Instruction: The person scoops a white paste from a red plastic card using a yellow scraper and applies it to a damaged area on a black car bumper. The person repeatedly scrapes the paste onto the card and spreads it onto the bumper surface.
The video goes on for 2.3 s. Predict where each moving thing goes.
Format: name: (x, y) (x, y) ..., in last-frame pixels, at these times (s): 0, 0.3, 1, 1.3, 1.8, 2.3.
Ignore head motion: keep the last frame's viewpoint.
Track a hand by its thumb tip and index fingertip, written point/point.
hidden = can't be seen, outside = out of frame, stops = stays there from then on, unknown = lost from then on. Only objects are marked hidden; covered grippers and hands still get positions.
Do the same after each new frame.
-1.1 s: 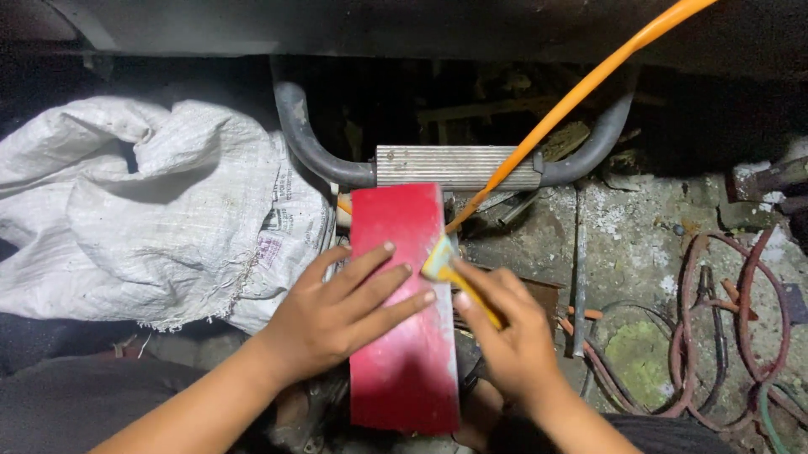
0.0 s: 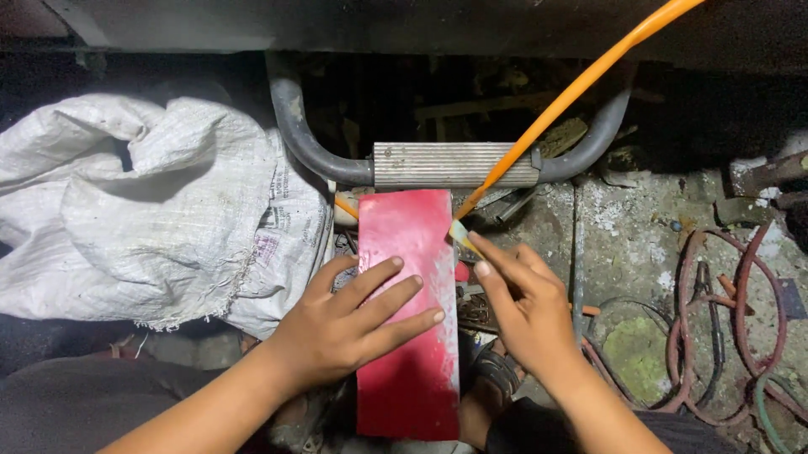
red plastic card: (408, 314) (387, 279) (376, 261) (395, 292) (344, 236) (366, 253)
yellow scraper: (473, 246) (484, 262) (441, 295) (452, 266) (476, 252) (465, 269)
left hand: (404, 318)/(434, 311) (373, 279)/(412, 274) (376, 271)/(392, 273) (387, 293)/(407, 292) (355, 245)/(347, 232) (367, 265)/(383, 261)
right hand: (481, 269)/(473, 234) (497, 278)/(489, 248) (459, 311)/(444, 281) (465, 287)/(455, 253) (488, 267)/(481, 253) (476, 279)/(469, 266)

